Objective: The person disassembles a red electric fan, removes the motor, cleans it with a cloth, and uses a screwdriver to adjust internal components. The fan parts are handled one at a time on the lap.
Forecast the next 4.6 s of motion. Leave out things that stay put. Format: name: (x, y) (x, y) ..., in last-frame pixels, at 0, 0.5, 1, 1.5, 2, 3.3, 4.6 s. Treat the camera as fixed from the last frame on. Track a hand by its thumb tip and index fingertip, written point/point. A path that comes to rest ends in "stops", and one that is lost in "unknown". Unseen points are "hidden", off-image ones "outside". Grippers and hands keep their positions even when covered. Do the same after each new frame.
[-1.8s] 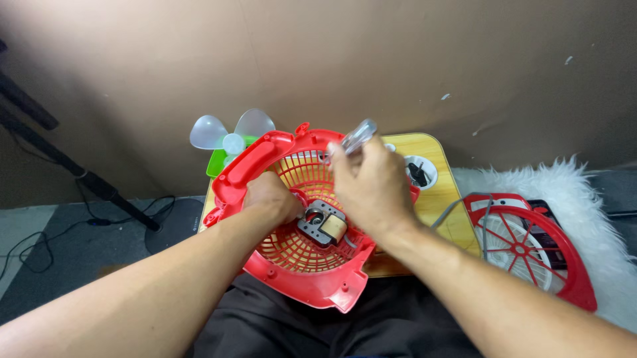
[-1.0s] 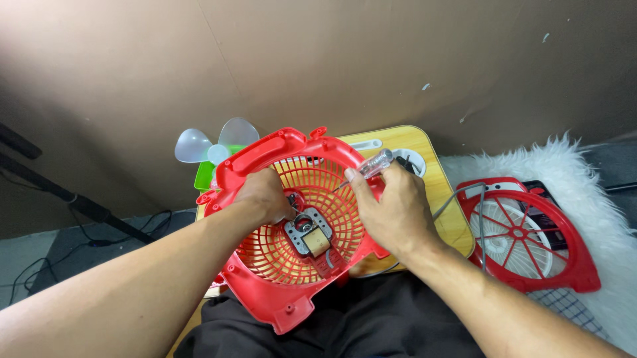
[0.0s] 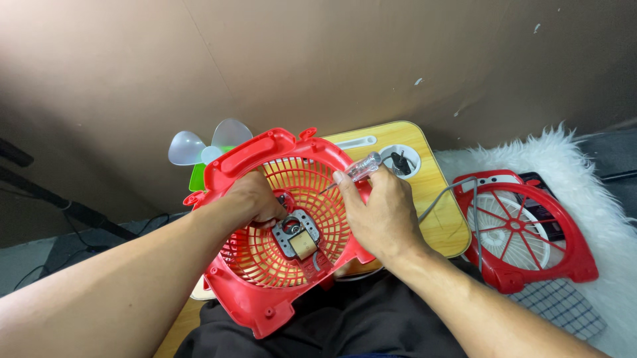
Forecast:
clear-handled screwdriver: (352, 174) (360, 167) (331, 165) (417, 147) (434, 176) (288, 165) (274, 179)
left hand: (281, 220)/(267, 219) (287, 207)/(272, 219) (283, 166)/(277, 172) (293, 206)/(284, 189) (285, 233)/(271, 203) (280, 253)/(282, 216) (276, 253)/(275, 249)
right hand: (339, 178)/(353, 182) (348, 169)/(360, 176) (299, 175)/(299, 172) (395, 158)/(401, 159) (418, 186)/(425, 183) (282, 160)/(289, 166) (265, 167)/(288, 169)

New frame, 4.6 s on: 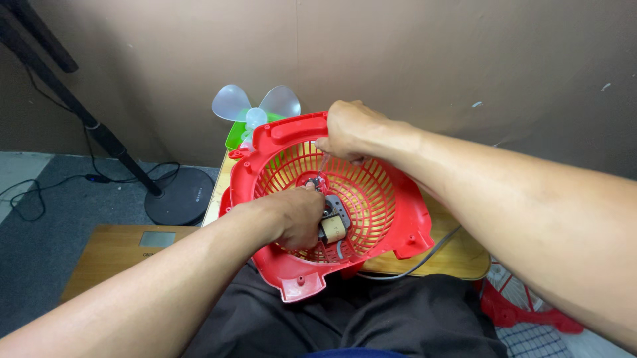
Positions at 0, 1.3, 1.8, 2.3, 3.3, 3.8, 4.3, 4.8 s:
red fan housing with grille: (326, 202) (322, 205) (320, 207) (323, 207) (321, 213) stops
clear-handled screwdriver: (325, 159) (323, 158) (323, 156) (327, 143) (340, 150) (342, 154) (349, 175) (339, 186)
small black wired switch: (316, 183) (316, 182) (319, 182) (314, 183) (305, 187) stops
left hand: (307, 232)/(305, 229) (307, 236)/(310, 211) (305, 232)/(316, 185) (308, 158)/(312, 132) (298, 198)/(291, 165) (298, 196)/(289, 161) (300, 196)/(295, 158) (297, 195)/(297, 161)
right hand: (320, 145)/(342, 153) (308, 156)/(336, 144) (306, 143)/(331, 140) (325, 156)/(325, 138) (340, 151)/(343, 141) (341, 151)/(347, 139) (327, 168)/(325, 170) (310, 178)/(308, 175)

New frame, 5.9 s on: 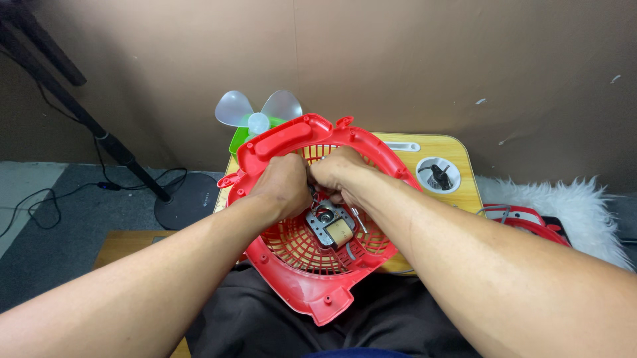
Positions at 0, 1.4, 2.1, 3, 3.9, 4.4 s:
clear-handled screwdriver: (353, 211) (475, 200) (436, 222) hidden (416, 244) (416, 244)
metal fan motor: (331, 225) (331, 225) (331, 225) (319, 214) (348, 192) (372, 166)
small black wired switch: (311, 189) (306, 184) (298, 195) stops
left hand: (301, 194)/(302, 180) (296, 194)/(297, 183) (295, 170)/(300, 153) (260, 166)/(241, 133) (260, 169)/(240, 137) (276, 156)/(275, 133)
right hand: (307, 177)/(314, 178) (455, 206)/(464, 204) (413, 187)/(418, 183) (311, 234)/(340, 214) (361, 178)/(359, 175) (388, 133)/(361, 159)

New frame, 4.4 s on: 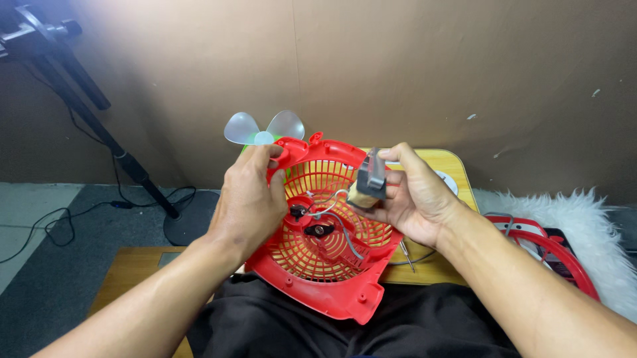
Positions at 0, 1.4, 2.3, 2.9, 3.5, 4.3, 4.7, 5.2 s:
red fan housing with grille: (320, 225) (320, 221) (322, 220) (318, 191) stops
metal fan motor: (368, 181) (408, 186) (405, 194) (370, 179) (358, 180) (340, 174) (331, 170) (267, 174)
blue and white checkered cloth: (561, 346) (561, 346) (561, 346) (561, 346) (561, 346) (561, 346) (561, 346) (531, 291)
small black wired switch: (298, 211) (332, 217) hidden hidden (316, 202) stops
left hand: (278, 173)/(278, 152) (324, 182)/(325, 179) (348, 176)/(345, 177) (343, 174)/(348, 182) (336, 169)/(338, 175) (362, 182)/(352, 191) (351, 194)/(328, 187) (292, 207)/(243, 170)
right hand: (383, 150)/(359, 174) (426, 159)/(388, 168) (425, 170)/(394, 173) (352, 201)/(383, 145) (347, 211)/(371, 163) (339, 208)/(355, 159) (354, 204)/(366, 165) (486, 204)/(488, 196)

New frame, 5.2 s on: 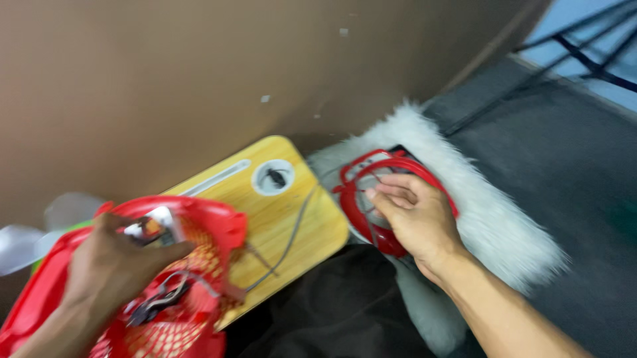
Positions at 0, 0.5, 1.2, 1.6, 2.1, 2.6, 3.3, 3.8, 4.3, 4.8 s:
metal fan motor: (154, 229) (150, 220) (197, 191) (230, 183) (233, 162) (223, 150) (209, 182) (210, 203) (204, 214) (205, 212)
blue and white checkered cloth: (439, 263) (441, 233) (475, 258) (496, 280) (533, 266) (319, 153) (151, 216) (124, 206) (114, 214) (107, 219)
left hand: (190, 256)/(125, 234) (180, 238)/(115, 222) (223, 212)/(169, 186) (257, 205)/(209, 184) (259, 184)/(210, 152) (246, 173)/(209, 149) (214, 215)/(222, 165) (208, 238)/(215, 181) (202, 241)/(213, 188) (205, 237)/(214, 189)
right hand: (373, 195)/(379, 182) (451, 226)/(456, 229) (474, 249)/(493, 266) (494, 271)/(498, 271) (551, 247)/(529, 239) (342, 122)/(337, 116) (201, 195)/(211, 195) (199, 162)/(206, 166) (194, 182)/(208, 181) (191, 182)/(207, 176)

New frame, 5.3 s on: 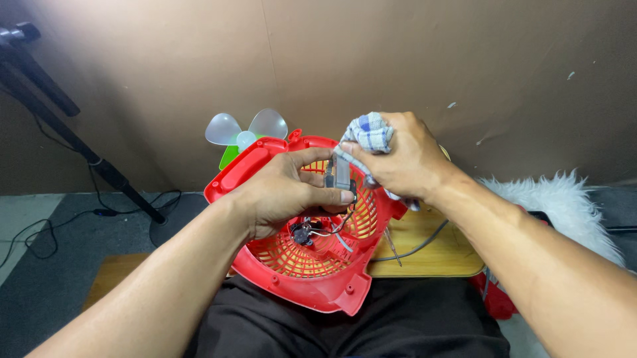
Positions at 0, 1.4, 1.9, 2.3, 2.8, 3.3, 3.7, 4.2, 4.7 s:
metal fan motor: (339, 177) (330, 177) (330, 179) (332, 191) (327, 190) (325, 195) (322, 197) (318, 196) (332, 190)
blue and white checkered cloth: (370, 144) (365, 164) (371, 167) (375, 166) (364, 162) (359, 165) (356, 183) (383, 184) (364, 166)
left hand: (345, 197)/(338, 156) (343, 198)/(335, 160) (340, 187)/(344, 163) (325, 158)/(336, 170) (323, 160)/(326, 170) (324, 164)/(327, 174) (325, 169)/(330, 176) (321, 164)/(328, 178) (320, 164)/(326, 174)
right hand: (342, 146)/(350, 148) (340, 171)/(347, 176) (341, 168)/(346, 174) (342, 163)/(347, 166) (339, 171)/(347, 160) (338, 183)/(345, 167) (341, 197)/(343, 178) (352, 174)/(354, 174) (347, 172)/(351, 155)

